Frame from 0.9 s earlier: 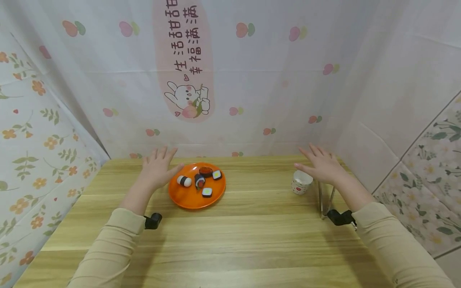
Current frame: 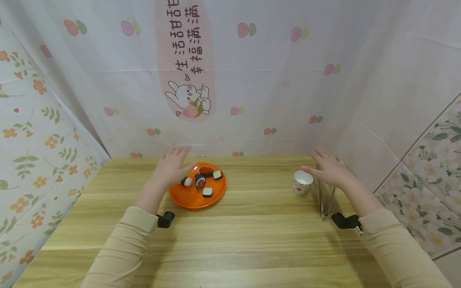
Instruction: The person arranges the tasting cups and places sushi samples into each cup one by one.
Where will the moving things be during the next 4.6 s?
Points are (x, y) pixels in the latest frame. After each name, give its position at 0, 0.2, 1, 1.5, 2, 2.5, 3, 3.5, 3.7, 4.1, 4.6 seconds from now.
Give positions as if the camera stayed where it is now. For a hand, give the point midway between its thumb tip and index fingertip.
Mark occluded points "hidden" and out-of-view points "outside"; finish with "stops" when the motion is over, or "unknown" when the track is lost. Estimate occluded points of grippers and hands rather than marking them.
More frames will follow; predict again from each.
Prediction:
left hand: (195, 155) (201, 154) (227, 157) (242, 163) (255, 169) (268, 175) (280, 179) (287, 178) (290, 179) (295, 182) (300, 182)
right hand: (308, 160) (311, 161) (314, 176) (313, 179) (313, 181) (313, 181) (311, 180) stops

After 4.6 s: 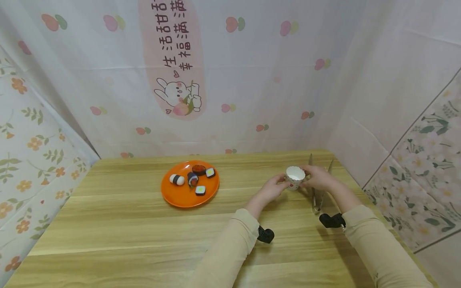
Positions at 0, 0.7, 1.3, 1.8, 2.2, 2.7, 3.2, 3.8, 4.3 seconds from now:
stack of patterned paper cups: (295, 178) (293, 178) (289, 177) (285, 177) (283, 179) (280, 179) (275, 179) (265, 182) (256, 184)
left hand: (292, 178) (290, 179) (286, 179) (282, 178) (280, 178) (277, 179) (272, 180) (262, 183) (254, 185)
right hand: (301, 177) (299, 177) (295, 176) (291, 178) (289, 179) (286, 179) (281, 179) (270, 182) (263, 184)

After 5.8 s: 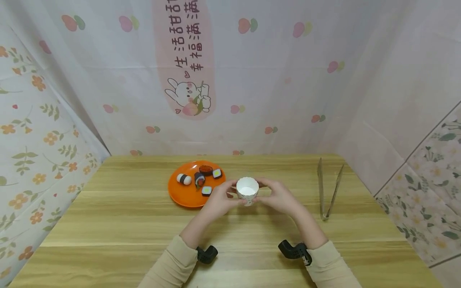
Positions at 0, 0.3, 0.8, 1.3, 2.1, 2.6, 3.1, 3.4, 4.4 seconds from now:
stack of patterned paper cups: (247, 191) (246, 191) (246, 190) (245, 190) (240, 190) (239, 193) (238, 194) (240, 194) (242, 196)
white patterned paper cup: hidden hidden hidden hidden (240, 186) (239, 183) (244, 175) (252, 168) (249, 174)
right hand: (254, 191) (253, 189) (253, 190) (253, 194) (249, 193) (250, 189) (255, 181) (261, 174) (257, 178)

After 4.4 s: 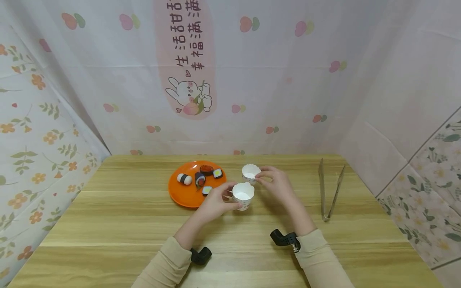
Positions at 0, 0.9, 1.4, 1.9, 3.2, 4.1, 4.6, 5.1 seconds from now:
right hand: (258, 179) (254, 185) (256, 181) (254, 178) (251, 193) (252, 199) stops

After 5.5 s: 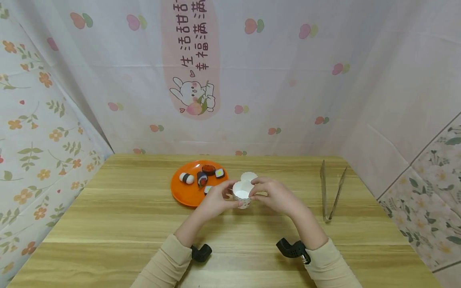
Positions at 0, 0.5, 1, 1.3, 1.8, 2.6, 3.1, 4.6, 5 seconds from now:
green paper cup: (243, 190) (244, 190) (244, 188) (246, 186) (254, 177) (265, 172) (268, 172) (271, 182) (272, 182)
right hand: (253, 200) (253, 199) (254, 197) (256, 194) (264, 186) (273, 179) (276, 179) (278, 187) (277, 187)

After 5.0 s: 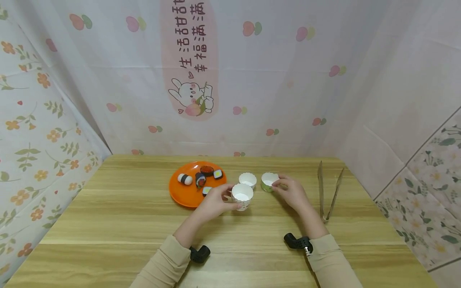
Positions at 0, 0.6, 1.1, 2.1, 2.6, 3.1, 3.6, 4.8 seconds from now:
right hand: (275, 188) (275, 184) (275, 178) (259, 184) (252, 195) (250, 198) stops

